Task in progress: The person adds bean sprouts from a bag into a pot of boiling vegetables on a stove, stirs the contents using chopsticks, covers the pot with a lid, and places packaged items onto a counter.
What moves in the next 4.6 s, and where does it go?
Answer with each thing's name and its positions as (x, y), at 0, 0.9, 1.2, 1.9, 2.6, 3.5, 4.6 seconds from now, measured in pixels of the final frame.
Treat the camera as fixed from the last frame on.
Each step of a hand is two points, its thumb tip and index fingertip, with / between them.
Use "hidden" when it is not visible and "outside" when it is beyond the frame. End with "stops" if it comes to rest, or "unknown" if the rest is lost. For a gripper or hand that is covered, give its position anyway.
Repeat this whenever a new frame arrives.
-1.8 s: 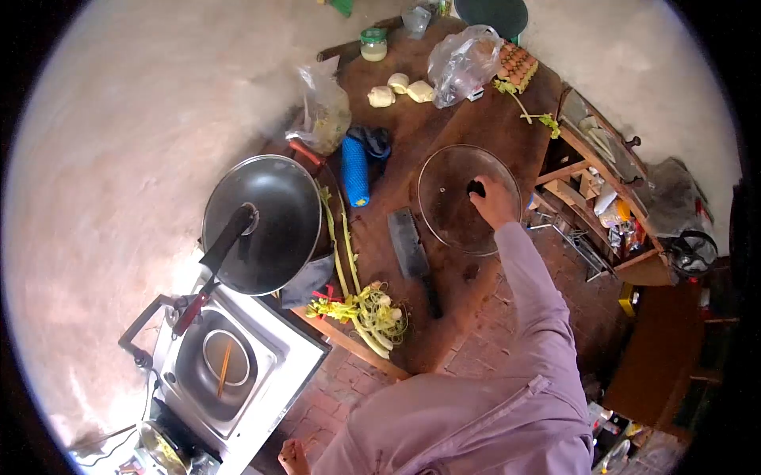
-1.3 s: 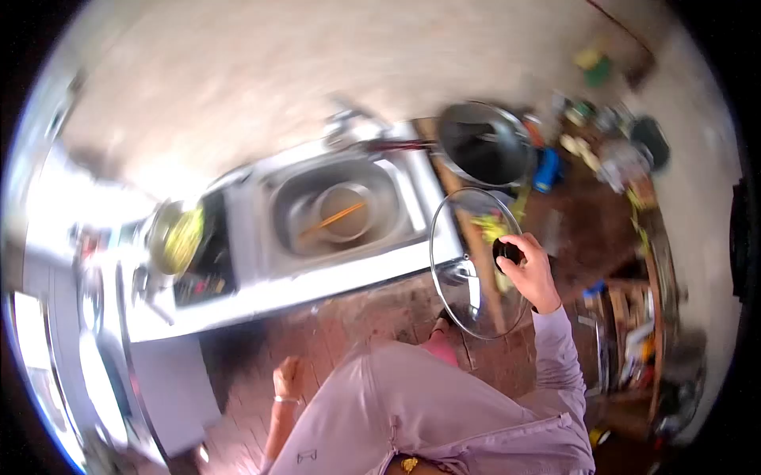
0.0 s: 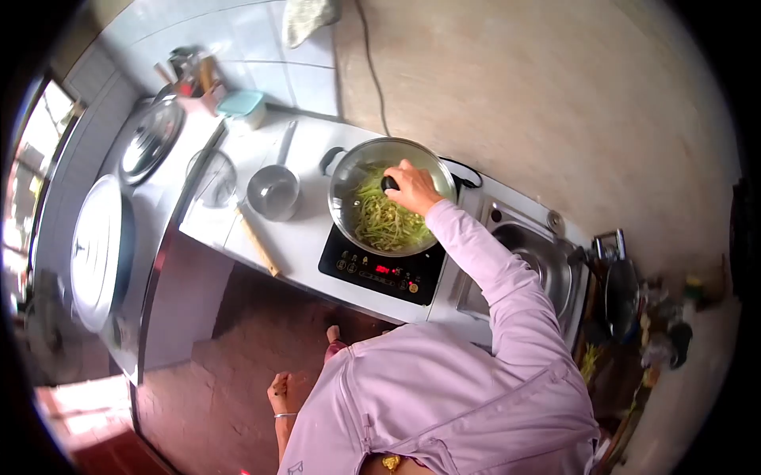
pair of long wooden chopsticks: hidden (462, 458) outside (570, 434) (598, 396) (597, 405) (597, 384)
pair of wooden chopsticks: (516, 279) (516, 279) (516, 279) (516, 279) (518, 257) (517, 257) (529, 231)
small steel bowl: (523, 279) (523, 279) (523, 279) (523, 279) (523, 279) (518, 283) (521, 263)
left hand: (291, 378)/(292, 379) (447, 466)/(457, 465) outside (502, 278)/(498, 262) (503, 280)/(501, 278) (507, 286)/(504, 285) (514, 262)/(510, 260)
right hand: (388, 193)/(388, 178) (462, 453)/(450, 439) outside (573, 430)/(573, 424) (599, 393)/(599, 386) (600, 401)/(598, 395) (599, 379)/(597, 373)

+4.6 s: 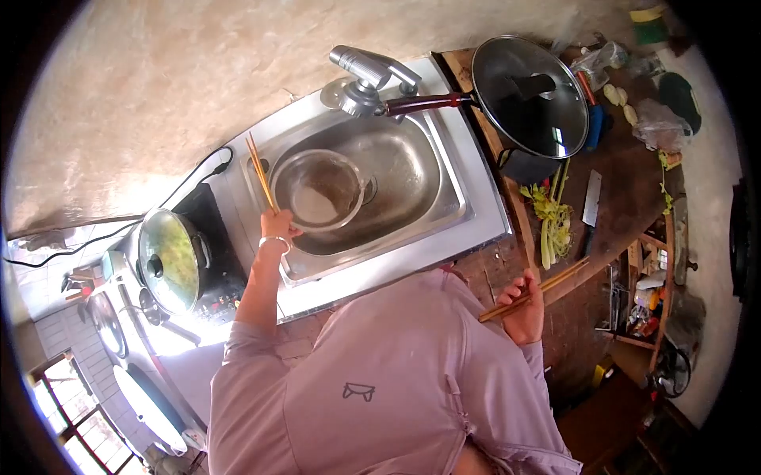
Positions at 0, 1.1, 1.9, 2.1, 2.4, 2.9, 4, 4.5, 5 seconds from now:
pair of long wooden chopsticks: (534, 290) (535, 304) (535, 306) (535, 308) (537, 309) (552, 324) (542, 313) (529, 307) (552, 327)
pair of wooden chopsticks: (263, 176) (302, 138) (357, 158) (362, 157) (320, 144) (335, 160) (324, 192) (334, 203) (334, 203)
small steel bowl: (316, 190) (314, 173) (327, 168) (329, 168) (340, 172) (386, 176) stops
left hand: (291, 210)/(290, 209) (288, 188)/(282, 163) (304, 180)/(313, 155) (306, 180)/(316, 155) (308, 184)/(307, 160) (359, 195)/(355, 194) (320, 217)/(319, 209) (328, 226)/(328, 218) (496, 363)/(499, 349)
right hand: (535, 279)/(527, 271) (534, 294)/(529, 285) (535, 297)/(530, 288) (535, 298)/(530, 289) (536, 300)/(531, 291) (551, 316)/(546, 307) (542, 305)/(536, 296) (530, 295)/(517, 287) (529, 331)/(511, 320)

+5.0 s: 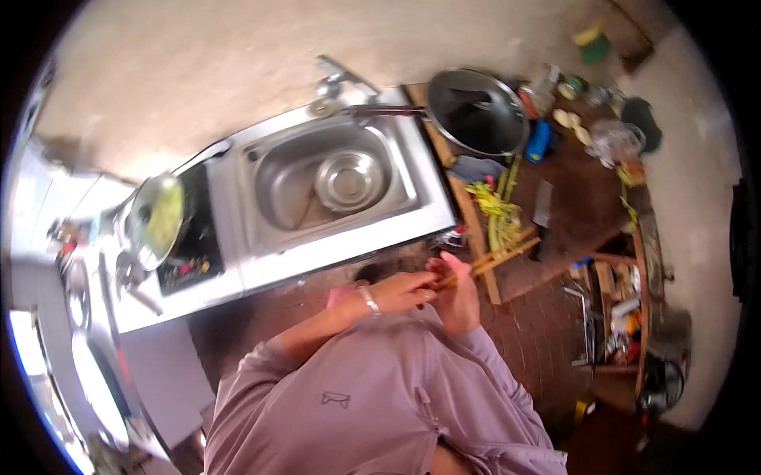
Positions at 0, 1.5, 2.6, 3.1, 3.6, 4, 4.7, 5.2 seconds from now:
pair of long wooden chopsticks: (485, 260) (236, 230) hidden hidden hidden hidden hidden hidden
left hand: (431, 296)/(435, 288) (242, 266)/(239, 261) (456, 304)/(461, 300) (523, 412)/(526, 409) (588, 400)/(587, 399) (616, 418)/(616, 417) (631, 420)/(631, 419) (640, 412)/(639, 409)
right hand: (462, 265)/(443, 256) (295, 280)/(290, 276) (468, 390)/(483, 380) (517, 472)/(521, 468) (569, 463)/(569, 460) (588, 460)/(588, 458) (621, 454)/(621, 452) (659, 429)/(662, 429)

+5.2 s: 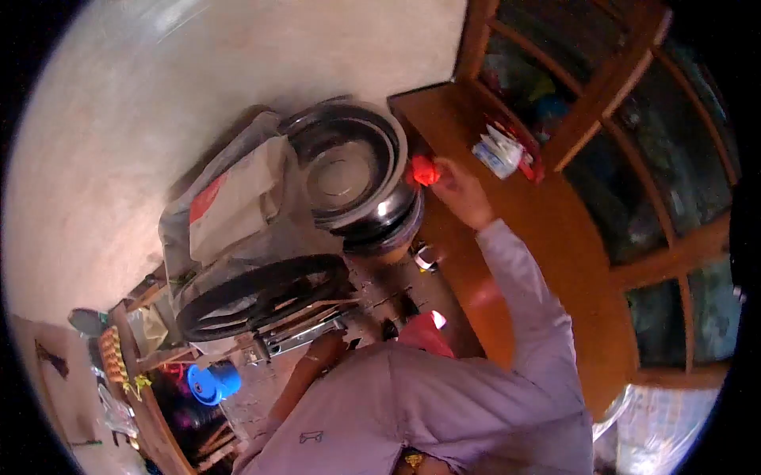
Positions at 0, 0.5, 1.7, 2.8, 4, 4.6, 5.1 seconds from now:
bunch of white and blue packets: (498, 152) (498, 152) (495, 152) (498, 189) outside outside outside
left hand: (345, 344)/(345, 336) (333, 346)/(330, 341) (370, 313)/(369, 307) (482, 188)/(497, 174) outside outside outside
right hand: (434, 188)/(438, 162) (376, 134)/(366, 122) (505, 177)/(512, 149) (502, 209)/(505, 186) (516, 49)/(514, 33) outside (518, 141)/(517, 130)

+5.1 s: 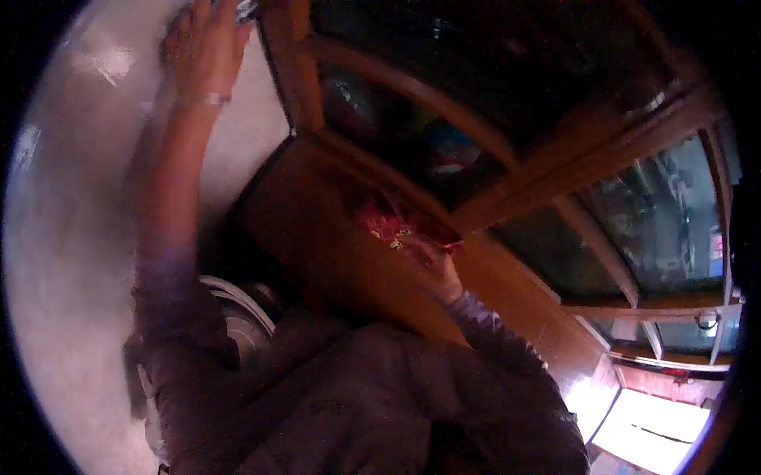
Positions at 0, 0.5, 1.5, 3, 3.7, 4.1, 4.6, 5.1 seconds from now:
bunch of white and blue packets: (246, 9) outside outside outside outside outside hidden hidden
left hand: (244, 26)/outside (383, 211)/(357, 201) unknown
right hand: (407, 264)/(401, 243) (473, 248)/(457, 241) (483, 275)/(485, 254) (311, 219)/(282, 195) (402, 456)/(392, 453) outside outside outside

